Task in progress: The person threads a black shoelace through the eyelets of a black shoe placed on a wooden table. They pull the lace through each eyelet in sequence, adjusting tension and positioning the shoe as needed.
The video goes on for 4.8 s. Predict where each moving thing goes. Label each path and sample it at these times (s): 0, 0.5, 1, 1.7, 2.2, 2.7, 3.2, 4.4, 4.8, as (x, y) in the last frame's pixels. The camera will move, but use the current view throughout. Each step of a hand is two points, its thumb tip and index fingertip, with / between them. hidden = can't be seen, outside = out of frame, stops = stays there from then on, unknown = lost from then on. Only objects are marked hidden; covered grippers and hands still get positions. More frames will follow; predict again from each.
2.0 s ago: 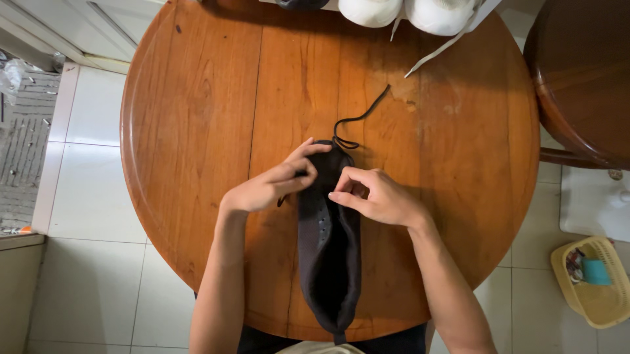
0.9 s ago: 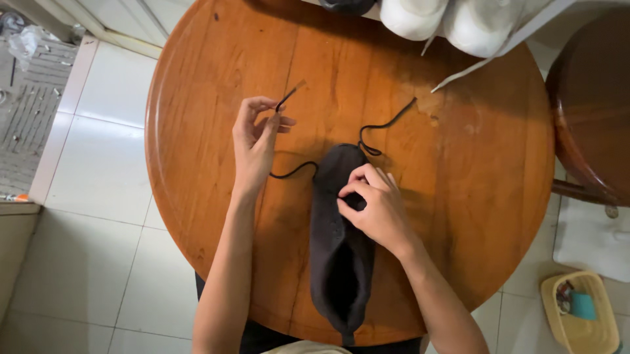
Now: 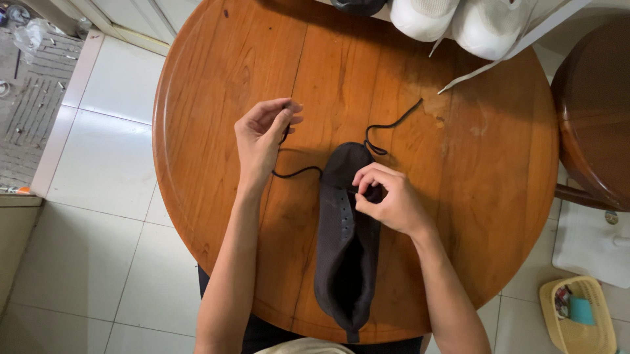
black shoelace: (322, 174) (322, 176) (332, 188) (337, 190) (336, 191) (337, 189) stops
left hand: (286, 110)/(290, 102) (275, 101)/(278, 103) (243, 94)/(246, 101) (237, 94)/(241, 103) (250, 97)/(255, 98) (299, 118)/(303, 119) (297, 115)/(299, 119) (288, 110)/(291, 115) (289, 110)/(291, 116)

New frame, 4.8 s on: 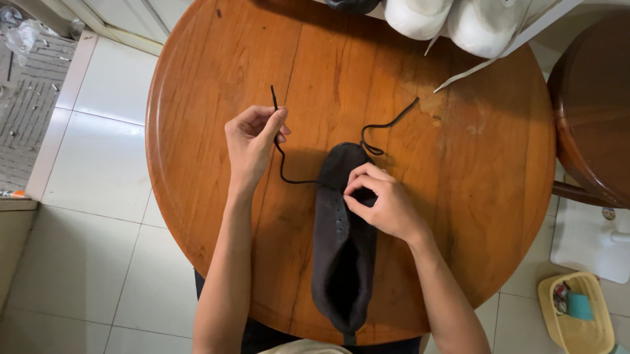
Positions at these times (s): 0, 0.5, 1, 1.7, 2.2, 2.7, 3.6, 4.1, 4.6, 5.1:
left hand: (282, 110)/(284, 116) (279, 110)/(282, 116) (275, 108)/(280, 108) (259, 106)/(255, 111) (243, 99)/(253, 103) (249, 101)/(253, 101) (270, 116)/(259, 123) (272, 117)/(276, 124) (276, 118)/(273, 116) (269, 114)/(273, 126)
right hand: (347, 200)/(351, 195) (363, 200)/(369, 198) (357, 202)/(363, 193) (355, 197)/(360, 198) (354, 201)/(360, 194) (350, 198)/(356, 196) (344, 202)/(348, 195) (353, 198)/(359, 198) (351, 205)/(357, 192) (351, 197)/(354, 196)

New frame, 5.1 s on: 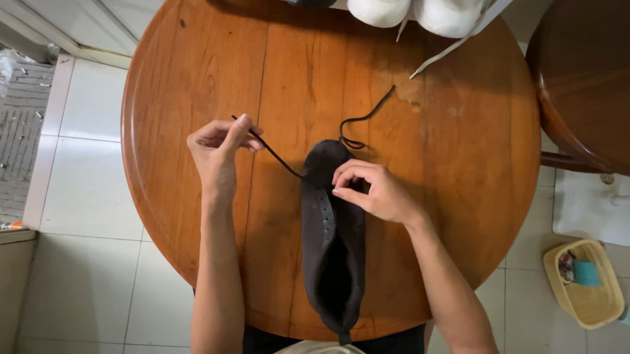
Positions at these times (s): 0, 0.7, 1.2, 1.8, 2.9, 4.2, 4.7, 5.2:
black shoelace: (319, 185) (315, 182) (312, 183) (326, 189) (325, 192) (320, 187) (330, 191) (319, 191)
left hand: (242, 118)/(249, 130) (262, 134)/(257, 141) (250, 126)/(247, 131) (270, 139)/(264, 142) (276, 142)/(270, 145) (266, 167)/(264, 162) (276, 182)/(272, 178) (278, 181)/(275, 178)
right hand: (337, 193)/(340, 191) (340, 197)/(341, 187) (335, 193)/(340, 191) (353, 191)/(363, 192) (344, 195)/(349, 195) (337, 192)/(343, 191) (354, 195)/(358, 194) (331, 199)/(337, 189)

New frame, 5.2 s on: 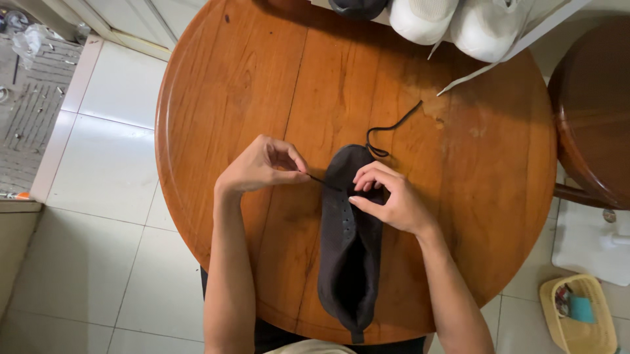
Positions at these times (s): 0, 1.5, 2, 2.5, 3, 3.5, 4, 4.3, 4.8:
black shoelace: (343, 192) (358, 193) (344, 193) (351, 195) (359, 196) (346, 195) (349, 194) (351, 194) (354, 195)
left hand: (305, 178)/(302, 175) (318, 179)/(315, 168) (321, 180)/(318, 172) (328, 186)/(325, 178) (335, 190)/(331, 181) (333, 187)/(330, 179) (332, 188)/(326, 177) (331, 187)/(326, 178) (341, 186)/(335, 180)
right hand: (353, 201)/(360, 192) (373, 198)/(376, 197) (348, 204)/(353, 197) (359, 203)/(365, 199) (373, 199)/(377, 201) (348, 204)/(351, 195) (353, 198)/(357, 196) (356, 198)/(362, 197) (360, 200)/(365, 199)

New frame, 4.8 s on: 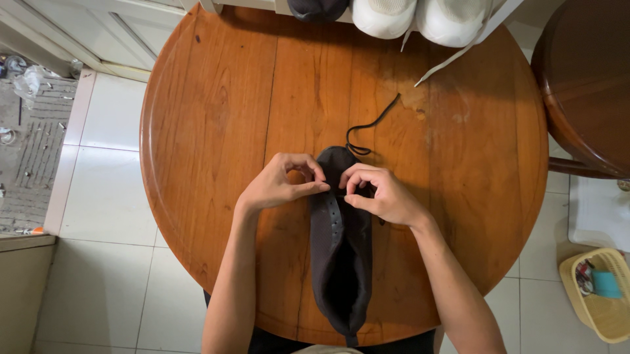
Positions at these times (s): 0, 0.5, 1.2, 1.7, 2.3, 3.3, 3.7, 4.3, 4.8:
black shoelace: (341, 196) (343, 197) (346, 197) (348, 198) (349, 196) (346, 179) (342, 179) (345, 164) (347, 177)
left hand: (325, 188)/(320, 183) (327, 191)/(320, 183) (326, 193)/(323, 182) (327, 197)/(333, 185) (329, 195)/(337, 196) (331, 176)/(331, 171) (332, 174)/(334, 157) (220, 125)/(177, 111) (325, 178)/(324, 169)
right hand: (348, 200)/(353, 198) (350, 199)/(354, 198) (355, 200)/(360, 199) (359, 204)/(366, 203) (359, 199)/(365, 200) (352, 182)/(352, 179) (345, 186)/(345, 183) (365, 170)/(364, 165) (363, 174)/(359, 166)

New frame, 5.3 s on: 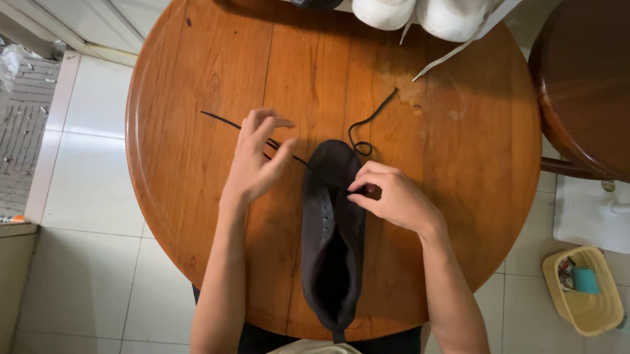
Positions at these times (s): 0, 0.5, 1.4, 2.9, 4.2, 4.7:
left hand: (290, 147)/(288, 133) (327, 192)/(328, 181) (325, 188)/(329, 180) (320, 188)/(321, 181) (325, 183)/(329, 172) (311, 178)/(312, 164)
right hand: (352, 198)/(354, 192) (352, 191)/(356, 189) (351, 194)/(355, 188) (350, 193)/(354, 188) (352, 194)/(353, 189) (363, 180)/(366, 179)

